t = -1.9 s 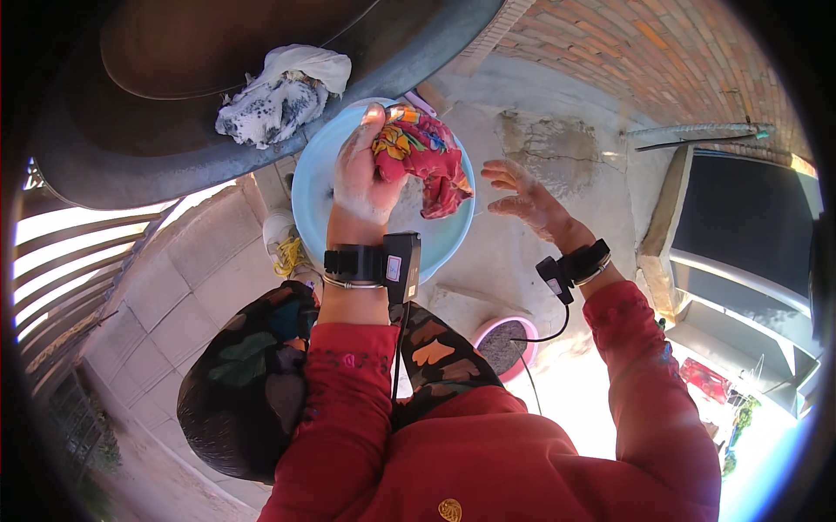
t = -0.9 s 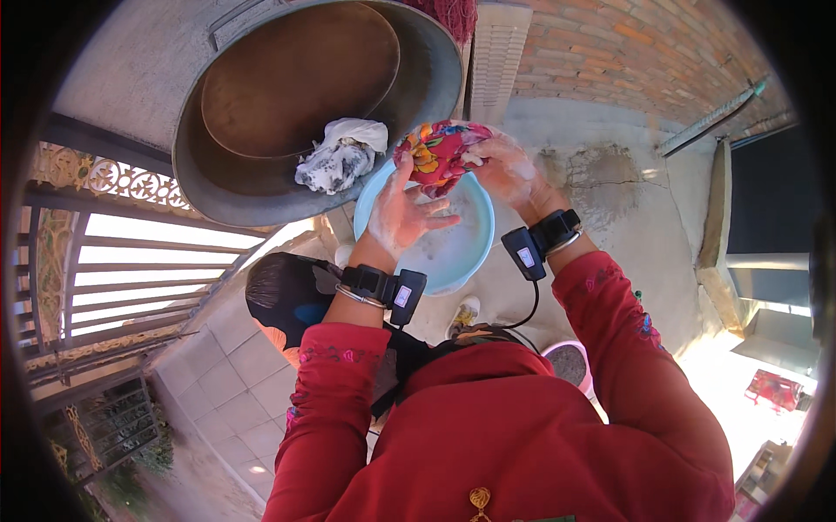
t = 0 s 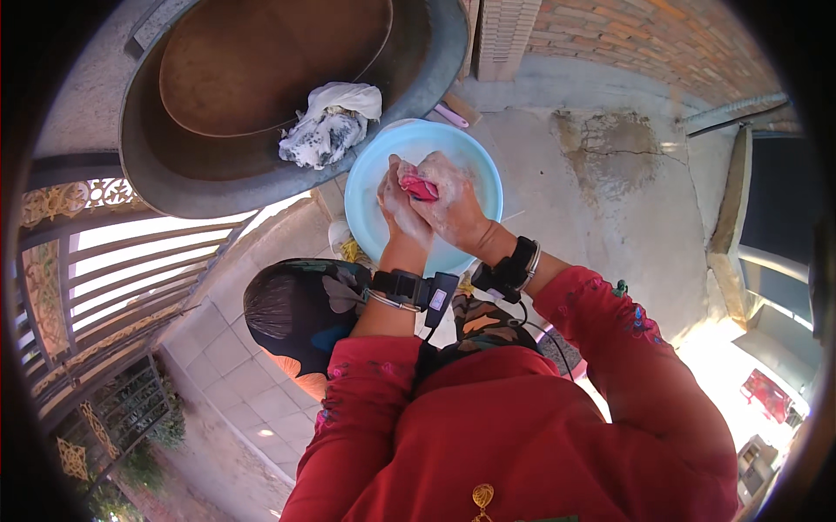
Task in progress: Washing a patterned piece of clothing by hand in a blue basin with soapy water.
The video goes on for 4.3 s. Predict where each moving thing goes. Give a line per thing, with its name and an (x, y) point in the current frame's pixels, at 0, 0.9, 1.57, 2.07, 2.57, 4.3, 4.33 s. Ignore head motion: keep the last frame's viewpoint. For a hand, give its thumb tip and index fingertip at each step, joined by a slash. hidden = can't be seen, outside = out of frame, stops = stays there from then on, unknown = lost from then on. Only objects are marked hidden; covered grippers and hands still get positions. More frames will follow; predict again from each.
red floral garment: (419, 188) (409, 181) (418, 161) (399, 191) (405, 171) (391, 167) (407, 150)
left hand: (397, 160)/(418, 153) (414, 159)/(432, 148) (435, 165)/(432, 153) (399, 159)/(419, 144) (448, 179)/(438, 150) (408, 163)/(403, 145) (407, 156)/(413, 140)
right hand: (411, 183)/(419, 170) (396, 187)/(407, 174) (400, 166)/(416, 161) (384, 199)/(400, 188) (392, 179)/(403, 171) (371, 181)/(386, 169) (385, 161)/(399, 153)

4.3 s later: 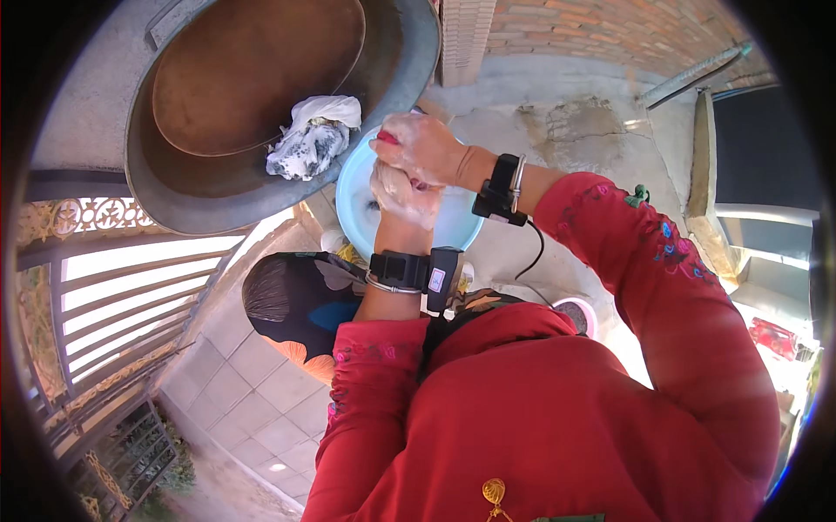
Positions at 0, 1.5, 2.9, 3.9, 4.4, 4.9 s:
red floral garment: (392, 144) (396, 172) (418, 145) (438, 141) (430, 131) (417, 134)
left hand: (392, 150)/(395, 136) (362, 145)/(389, 117) (397, 138)/(417, 116) (403, 124)/(430, 102) (401, 127)/(428, 109) (394, 131)/(414, 103)
right hand: (375, 153)/(385, 147) (377, 174)/(364, 150) (405, 149)/(393, 125) (402, 129)/(393, 109) (406, 130)/(407, 97) (393, 145)/(388, 117)

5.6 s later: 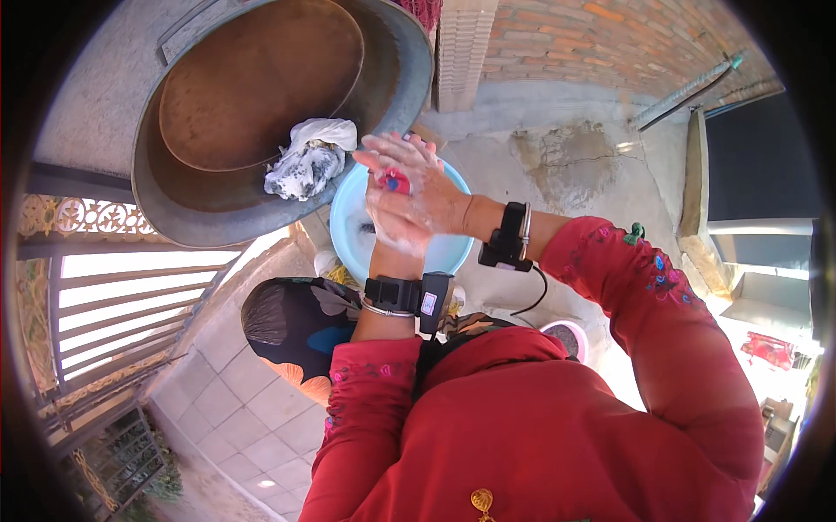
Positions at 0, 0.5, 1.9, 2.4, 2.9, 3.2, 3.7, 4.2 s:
red floral garment: (395, 183) (364, 194) (370, 213) (356, 218) (369, 218) (387, 180) (386, 190) (382, 204)
left hand: (366, 169)/(394, 136) (334, 193)/(360, 153) (335, 192)/(368, 153) (333, 194)/(357, 158) (337, 189)/(358, 157) (363, 162)/(386, 136) (367, 167)/(391, 147) (360, 178)/(382, 156)
right hand: (372, 152)/(406, 117) (344, 217)/(331, 187) (346, 234)/(335, 181) (337, 242)/(329, 194) (353, 207)/(343, 187) (367, 171)/(354, 152) (366, 170)/(356, 162) (364, 187)/(355, 180)

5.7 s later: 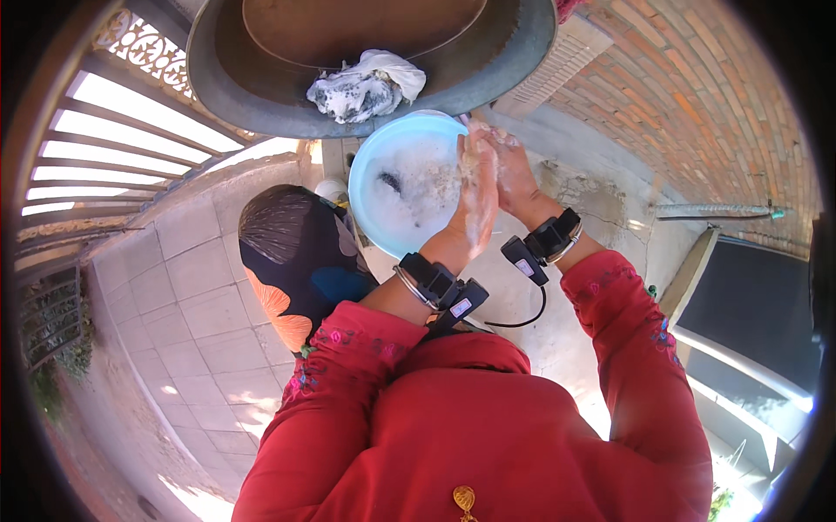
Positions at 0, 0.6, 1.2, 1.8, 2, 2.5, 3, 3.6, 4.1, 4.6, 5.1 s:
red floral garment: hidden hidden hidden hidden hidden hidden hidden hidden hidden (511, 135) (493, 143)
left hand: (484, 144)/(496, 133) (555, 178)/(538, 188) (560, 173)/(538, 167) (564, 174)/(534, 180) (565, 171)/(540, 180) (513, 125)/(514, 124) (564, 173)/(561, 177) (574, 185)/(565, 193) (570, 180)/(564, 177) (510, 125)/(520, 115) (467, 110)/(481, 108)
right hand: (469, 135)/(466, 145) (494, 155)/(489, 139) (510, 152)/(502, 139) (518, 119)/(502, 114) (526, 119)/(507, 114) (512, 147)/(497, 136) (509, 164)/(507, 138) (507, 153)/(512, 119) (505, 160)/(514, 120) (510, 146)/(516, 110) (543, 128)/(524, 117)

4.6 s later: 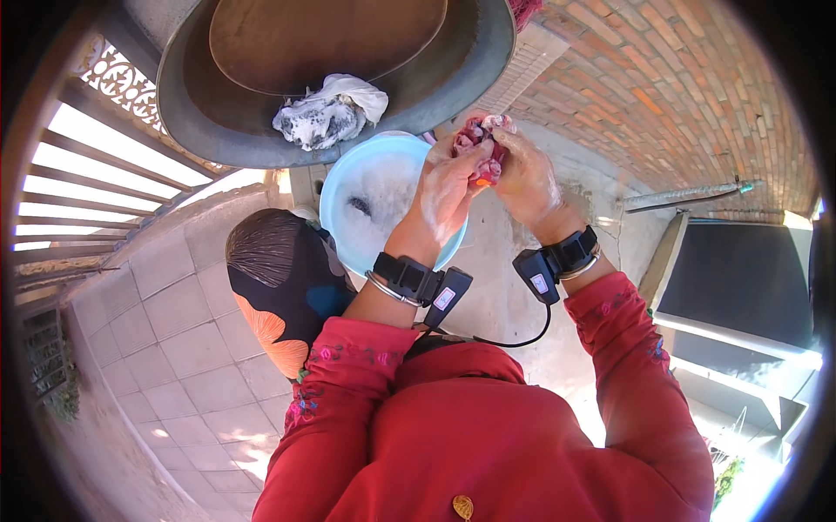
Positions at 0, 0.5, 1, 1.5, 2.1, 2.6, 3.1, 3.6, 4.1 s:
red floral garment: (481, 149) (464, 158) (451, 153) (445, 161) (447, 166) (472, 171) (458, 171) (454, 168) (439, 142)
left hand: (480, 139)/(488, 128) (437, 127)/(451, 124) (389, 112)/(402, 109) (359, 111)/(372, 100) (427, 125)/(448, 126) (407, 112)/(422, 109) (415, 119)/(428, 120) (405, 116)/(416, 108) (410, 115)/(433, 104)
right hand: (480, 159)/(485, 124) (513, 139)/(493, 130) (497, 166)/(494, 158) (529, 192)/(521, 189) (454, 198)/(445, 167) (484, 188)/(469, 181) (504, 160)/(486, 155) (500, 161)/(487, 152) (457, 194)/(461, 148)

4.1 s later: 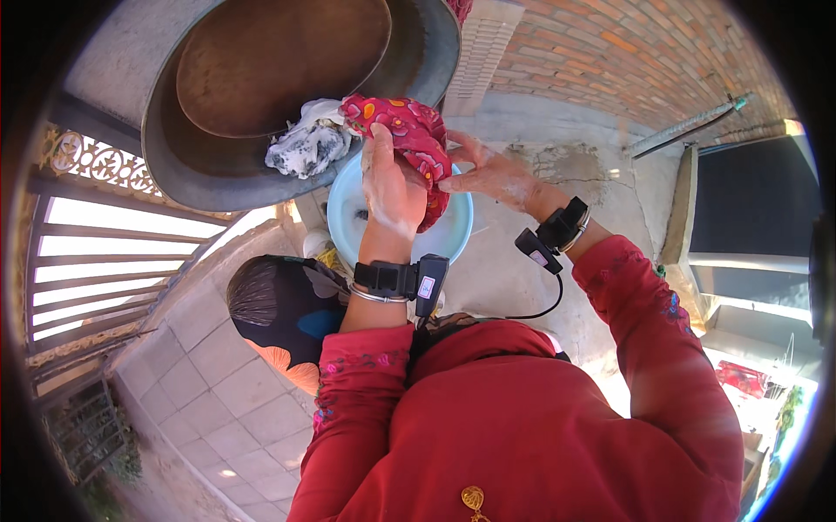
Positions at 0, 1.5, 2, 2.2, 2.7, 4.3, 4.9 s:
red floral garment: (413, 141) (405, 168) (406, 193) (441, 203) (424, 210) stops
left hand: (376, 126)/(396, 109) (374, 153)/(371, 144) (376, 173)/(396, 174) (420, 184)/(431, 186) (406, 204)/(423, 203) (421, 206)/(435, 203) (419, 200)/(433, 197)
right hand: (442, 185)/(439, 141) (431, 163)/(420, 150) (400, 184)/(410, 179) (422, 172)/(434, 181) (414, 204)/(425, 210) (419, 201)/(427, 204) (421, 209)/(425, 203)

